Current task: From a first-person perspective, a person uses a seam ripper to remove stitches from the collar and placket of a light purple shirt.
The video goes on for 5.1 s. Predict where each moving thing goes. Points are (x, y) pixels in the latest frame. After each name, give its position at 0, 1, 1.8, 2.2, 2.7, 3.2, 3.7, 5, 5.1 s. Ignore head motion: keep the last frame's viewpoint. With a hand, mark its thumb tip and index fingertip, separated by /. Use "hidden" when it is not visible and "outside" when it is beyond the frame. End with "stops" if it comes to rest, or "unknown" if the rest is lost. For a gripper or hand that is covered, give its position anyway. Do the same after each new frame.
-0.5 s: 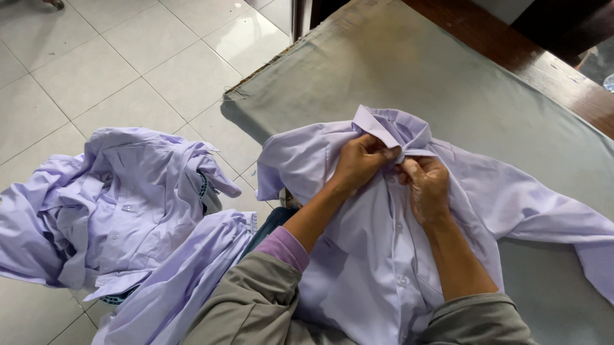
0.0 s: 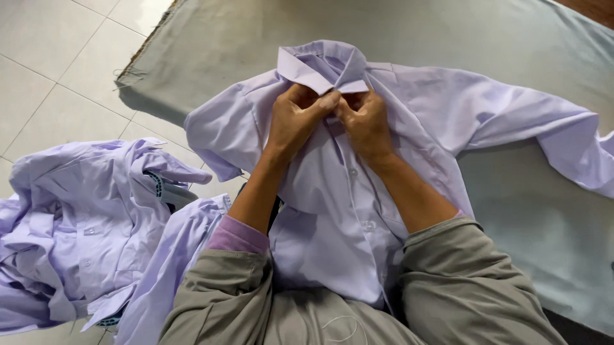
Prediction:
left hand: (340, 101)/(330, 96) (327, 98)/(324, 97) (341, 107)/(332, 102) (329, 100)/(320, 97) (332, 99)/(325, 105) (331, 99)/(322, 101) (332, 105)/(328, 93) (333, 93)/(324, 103) (336, 92)/(327, 104)
right hand: (330, 99)/(334, 100) (335, 103)/(337, 95) (338, 85)/(342, 87) (337, 108)/(340, 117) (337, 101)/(344, 100) (343, 101)/(345, 96) (343, 111)/(346, 111) (349, 99)/(360, 88) (343, 96)/(354, 86)

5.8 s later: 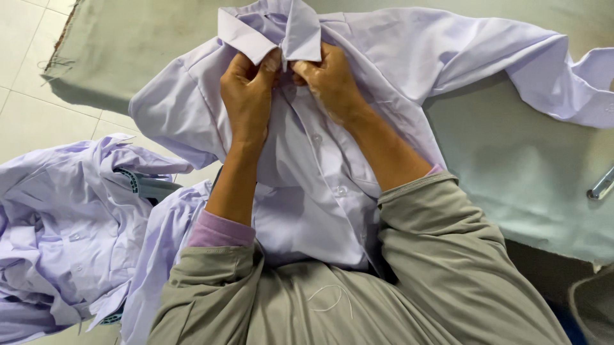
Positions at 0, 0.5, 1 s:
left hand: (276, 57)/(274, 66) (275, 72)/(279, 83) (278, 65)/(273, 83)

